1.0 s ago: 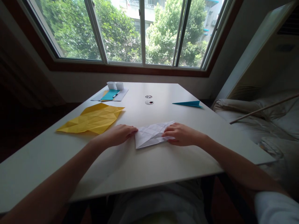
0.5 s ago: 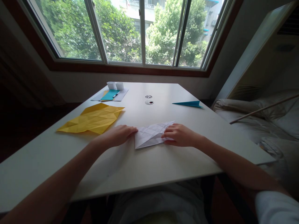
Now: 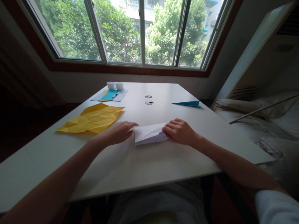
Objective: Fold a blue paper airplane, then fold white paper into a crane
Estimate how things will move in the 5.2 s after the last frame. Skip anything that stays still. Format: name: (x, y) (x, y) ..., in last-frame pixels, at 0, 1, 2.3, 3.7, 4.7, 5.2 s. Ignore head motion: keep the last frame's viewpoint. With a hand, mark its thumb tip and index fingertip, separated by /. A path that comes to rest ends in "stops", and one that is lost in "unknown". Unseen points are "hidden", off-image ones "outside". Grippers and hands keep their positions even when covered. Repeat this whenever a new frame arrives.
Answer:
creased white square paper: (152, 133) (167, 138) (157, 135) (153, 128) (152, 131) (155, 126)
left hand: (133, 131)/(138, 127) (143, 141)/(144, 143) (135, 130)/(131, 130) (144, 137)/(147, 138) (134, 130)/(133, 124) (132, 128)/(129, 129)
right hand: (165, 132)/(166, 133) (170, 121)/(173, 121) (172, 120)/(170, 121) (170, 138)/(166, 129) (172, 128)/(171, 121) (177, 126)/(181, 124)

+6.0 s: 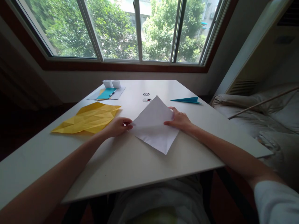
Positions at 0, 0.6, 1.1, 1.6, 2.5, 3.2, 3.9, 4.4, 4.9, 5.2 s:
creased white square paper: (156, 125) (154, 131) (155, 132) (155, 136) (155, 136) (150, 134) (155, 125) (151, 128) (151, 131) (150, 134)
left hand: (134, 126)/(131, 127) (128, 125)/(130, 125) (141, 127)/(132, 128) (153, 142)/(152, 131) (149, 144)/(132, 127) (134, 134)/(132, 123) (139, 129)/(141, 120) (138, 131)/(139, 130) (135, 130)/(132, 121) (133, 132)/(130, 125)
right hand: (164, 123)/(169, 108) (174, 120)/(171, 121) (172, 122)/(169, 125) (158, 143)/(153, 128) (165, 149)/(164, 122) (169, 132)/(163, 122) (169, 120)/(171, 107) (167, 129)/(164, 128) (168, 124)/(167, 116) (169, 127)/(167, 120)

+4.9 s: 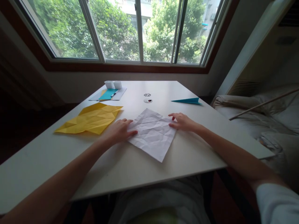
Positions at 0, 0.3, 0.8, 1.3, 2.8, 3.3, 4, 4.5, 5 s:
creased white square paper: (152, 131) (151, 134) (152, 128) (154, 125) (153, 127) (154, 135) stops
left hand: (137, 131)/(134, 121) (135, 132)/(131, 125) (132, 131)/(130, 130) (129, 124)/(125, 125) (126, 126)/(127, 127) (124, 130)/(128, 131) (150, 138)/(154, 134) (156, 147)/(153, 130) (143, 145)/(130, 129)
right hand: (169, 125)/(168, 116) (170, 128)/(168, 121) (173, 125)/(176, 124) (174, 119)/(178, 119) (177, 122)/(176, 122) (180, 124)/(177, 126) (166, 130)/(158, 128) (160, 147)/(157, 126) (169, 144)/(172, 123)

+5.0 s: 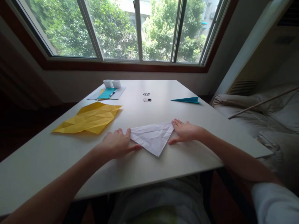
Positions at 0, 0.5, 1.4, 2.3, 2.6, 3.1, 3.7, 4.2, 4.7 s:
creased white square paper: (154, 136) (153, 136) (151, 130) (148, 133) (149, 132) (153, 133) (153, 123) (151, 120) (150, 126)
left hand: (142, 145)/(129, 129) (138, 143)/(130, 127) (142, 133)/(136, 121) (134, 129)/(131, 121) (133, 127)/(127, 123) (136, 132)/(130, 125) (135, 120)/(131, 114) (137, 122)/(138, 117) (138, 123)/(139, 117)
right hand: (168, 144)/(171, 122) (171, 137)/(165, 118) (170, 121)/(164, 115) (162, 145)/(158, 137) (159, 146)/(160, 137) (169, 122)/(167, 111) (170, 113)/(169, 110) (169, 113)/(168, 111) (166, 119)/(164, 114)

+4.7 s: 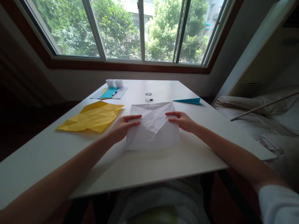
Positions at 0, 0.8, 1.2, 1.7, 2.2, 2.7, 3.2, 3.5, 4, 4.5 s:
creased white square paper: (153, 126) (153, 128) (153, 129) (152, 136) (154, 139) (154, 139) (154, 132) (153, 135) (154, 136) (153, 132)
left hand: (141, 122)/(141, 116) (142, 123)/(140, 118) (142, 122)/(139, 114) (148, 131)/(148, 130) (150, 139)/(150, 127) (150, 142)/(152, 128) (151, 136)/(151, 128) (149, 141)/(149, 126) (149, 142)/(150, 128) (139, 126)/(134, 125)
right hand: (168, 120)/(166, 114) (168, 120)/(166, 117) (167, 121)/(166, 118) (162, 126)/(161, 124) (164, 132)/(164, 127) (161, 142)/(157, 129) (161, 137)/(164, 134) (162, 138)/(158, 127) (162, 140)/(158, 127) (170, 125)/(177, 128)

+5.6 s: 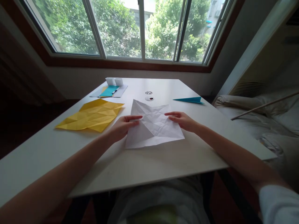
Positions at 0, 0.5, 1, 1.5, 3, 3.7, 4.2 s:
creased white square paper: (153, 124) (153, 122) (153, 123) (153, 126) (154, 129) (155, 133) (154, 133)
left hand: (141, 123)/(142, 117) (141, 121)/(141, 114) (142, 120)/(141, 112) (142, 120)/(141, 116) (145, 121)/(144, 118) (150, 127)/(151, 127) (146, 128)/(144, 129)
right hand: (168, 118)/(165, 116) (168, 122)/(164, 115) (168, 121)/(165, 114) (167, 121)/(166, 118) (164, 122)/(164, 122) (163, 125)/(162, 125) (166, 125)/(167, 124)

